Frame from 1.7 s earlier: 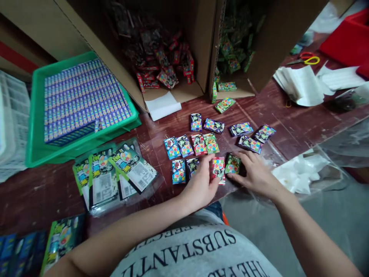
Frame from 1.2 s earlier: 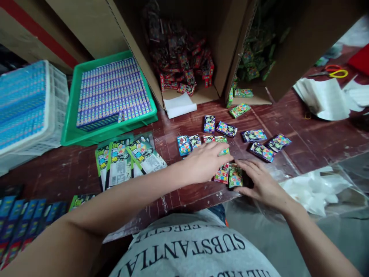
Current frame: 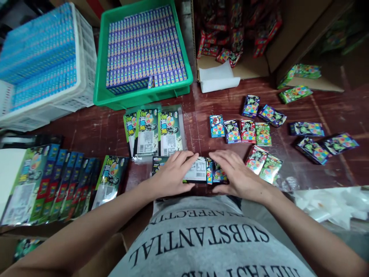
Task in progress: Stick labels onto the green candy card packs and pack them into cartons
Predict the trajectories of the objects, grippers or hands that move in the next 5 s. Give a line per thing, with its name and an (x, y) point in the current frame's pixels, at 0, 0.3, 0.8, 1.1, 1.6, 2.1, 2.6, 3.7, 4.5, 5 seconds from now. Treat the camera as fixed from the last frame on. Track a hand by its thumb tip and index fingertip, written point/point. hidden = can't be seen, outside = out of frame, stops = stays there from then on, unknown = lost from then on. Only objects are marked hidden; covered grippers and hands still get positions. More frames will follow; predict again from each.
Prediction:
green candy card pack: (182, 169) (185, 171) (194, 165) (199, 162) (204, 165) (208, 164) (212, 155) (195, 148) (194, 141) (192, 131)
white label sheet: (219, 78) (219, 78) (219, 78) (219, 78) (219, 78) (219, 78) (219, 78) (219, 78) (219, 78) (210, 66)
purple candy box: (219, 172) (217, 174) (220, 166) (226, 164) hidden hidden hidden hidden hidden hidden
red candy box: (255, 159) (255, 159) (255, 159) (253, 165) (230, 167) hidden hidden hidden hidden hidden
green candy box: (270, 168) (270, 168) (270, 168) (268, 172) (240, 169) (240, 164) (239, 151) hidden hidden hidden
left hand: (194, 184)/(201, 156) (199, 187)/(205, 157) (206, 178)/(211, 151) (209, 178)/(215, 151) (217, 180)/(220, 152) (217, 179)/(223, 150) (222, 167)/(221, 135) (193, 132)/(194, 132) (195, 130)/(194, 133) (196, 91)/(200, 87)
right hand: (218, 186)/(211, 157) (223, 184)/(214, 161) (225, 186)/(230, 147) (254, 181)/(253, 160) (232, 185)/(228, 158) (244, 177)/(235, 154) (241, 168)/(234, 140) (213, 135)/(210, 129) (210, 100)/(206, 96) (220, 60)/(218, 64)

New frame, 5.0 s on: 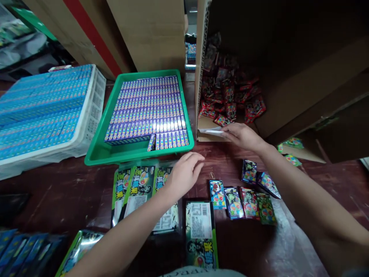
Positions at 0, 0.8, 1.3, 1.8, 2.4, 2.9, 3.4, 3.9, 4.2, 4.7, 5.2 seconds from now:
green candy card pack: (200, 235) (200, 235) (201, 240) (203, 237) (201, 228) (201, 228) (203, 230) (174, 196) (178, 219) (191, 220) (201, 264)
white label sheet: (212, 132) (192, 171) (180, 172) stops
left hand: (202, 165)/(206, 161) (187, 170)/(179, 158) (197, 210)/(201, 207) (196, 212)/(203, 201) (200, 185)/(209, 181) (198, 169)/(205, 166) (202, 207)/(207, 199) (156, 186)/(150, 174) (145, 210)/(137, 198) (171, 248)/(160, 239) (191, 251)/(183, 213)
right hand: (223, 135)/(220, 134) (218, 164)/(216, 166) (204, 206)/(205, 205) (212, 184)/(205, 176) (209, 152)/(204, 154) (211, 151)/(205, 149) (207, 152)/(208, 152) (243, 212)/(243, 215) (231, 214)/(234, 204) (228, 220)/(257, 195) (217, 242)/(234, 202)

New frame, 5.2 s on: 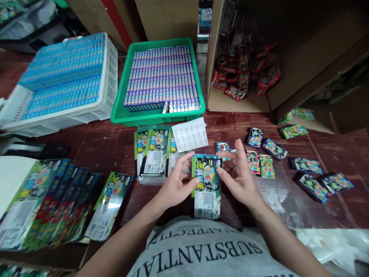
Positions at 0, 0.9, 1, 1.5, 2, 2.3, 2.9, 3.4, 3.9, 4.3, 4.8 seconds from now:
green candy card pack: (206, 186) (208, 192) (207, 192) (209, 192) (213, 197) (209, 199) (114, 193) (105, 200) stops
green candy card pack: (156, 151) (156, 151) (156, 151) (156, 151) (156, 151) (156, 151) (153, 156) (145, 186) (179, 194) (204, 175) (201, 191)
left hand: (199, 179)/(193, 156) (203, 161)/(201, 163) (202, 161)/(202, 163) (205, 173)/(205, 168) (210, 174)/(210, 172) (203, 173)/(206, 170) (118, 210)/(99, 186) (128, 171)/(137, 167) (190, 195)/(193, 189) (206, 166)/(203, 163) (196, 172)/(192, 160)
right hand: (220, 173)/(237, 144) (215, 163)/(226, 138) (215, 165)/(224, 139) (227, 166)/(228, 145) (216, 173)/(222, 171) (213, 175)/(214, 171) (130, 192)/(132, 168) (151, 232)/(114, 231) (195, 187)/(200, 188) (214, 170)/(215, 160) (213, 170)/(210, 161)

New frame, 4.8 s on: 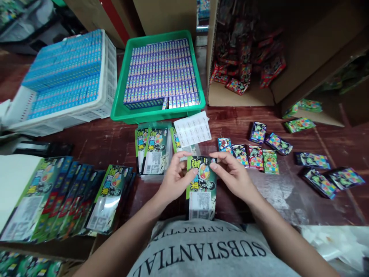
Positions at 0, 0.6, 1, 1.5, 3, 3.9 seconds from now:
green candy card pack: (202, 187) (198, 187) (196, 188) (195, 184) (196, 181) (199, 181)
left hand: (196, 167)/(192, 155) (185, 157)/(185, 158) (187, 163)/(188, 161) (189, 156)/(194, 157) (191, 153)/(195, 154) (192, 153)/(195, 153)
right hand: (214, 165)/(211, 157) (199, 157)/(201, 157) (203, 159)/(199, 161) (222, 116)/(218, 114) (227, 115)/(217, 116) (210, 120)/(209, 115)

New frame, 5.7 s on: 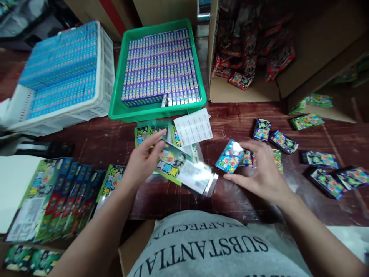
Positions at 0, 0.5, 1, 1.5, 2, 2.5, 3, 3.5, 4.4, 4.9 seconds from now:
green candy card pack: (184, 168) (185, 165) (191, 166) (196, 161) (201, 157) (209, 159) (210, 159) (202, 158) (205, 164) (193, 156)
blue candy box: (229, 157) (225, 168) hidden hidden hidden hidden hidden hidden hidden hidden
purple candy box: (245, 158) (245, 158) (245, 158) (233, 161) (233, 158) hidden hidden hidden hidden hidden
red candy box: (254, 159) (254, 159) (254, 159) (254, 159) (257, 155) (241, 162) hidden hidden hidden hidden
green candy box: (277, 160) (277, 160) (277, 160) (277, 160) (277, 160) (277, 160) (251, 168) (242, 167) (250, 152) (236, 151)
purple candy box: (262, 129) (262, 129) (262, 129) (262, 129) (258, 130) (254, 132) stops
left hand: (168, 146)/(169, 138) (160, 150)/(160, 143) (171, 150)/(169, 146) (175, 148)/(173, 145) (182, 145)/(177, 140) (190, 146)/(185, 142) (194, 145)/(188, 140) (184, 144)/(179, 140) (181, 156)/(177, 150) (169, 156)/(164, 150)
right hand: (227, 173)/(236, 143) (226, 188)/(229, 157) (228, 189)/(231, 149) (230, 178)/(224, 154) (258, 170)/(255, 148) (247, 182)/(249, 143) (254, 184)/(246, 156) (247, 159)/(248, 141) (258, 162)/(264, 141) (247, 153)/(247, 134)

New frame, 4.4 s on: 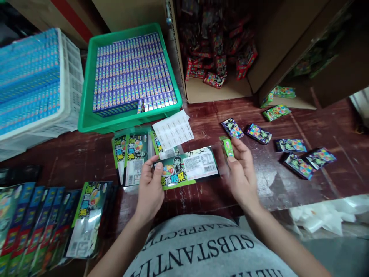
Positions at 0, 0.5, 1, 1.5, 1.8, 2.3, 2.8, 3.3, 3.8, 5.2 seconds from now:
green candy card pack: (187, 168) (174, 161) (176, 160) (177, 153) (195, 164) (193, 183) (191, 188) (189, 158) (193, 184) (205, 185)
green candy box: (228, 149) (215, 150) (208, 149) hidden hidden hidden hidden hidden hidden hidden
left hand: (161, 163)/(158, 157) (147, 165)/(142, 159) (145, 163)/(138, 157) (148, 169)/(142, 156) (166, 180)/(175, 168) (184, 166)/(179, 152) (188, 171)/(184, 168) (179, 171)/(172, 158) (182, 173)/(185, 159) (200, 158)/(199, 159)
right hand: (233, 159)/(237, 138) (223, 152)/(221, 132) (212, 146)/(205, 131) (200, 148)/(203, 130) (206, 150)/(202, 134) (203, 166)/(203, 150) (196, 172)/(194, 167) (203, 171)/(202, 153) (206, 174)/(198, 157) (213, 157)/(214, 159)

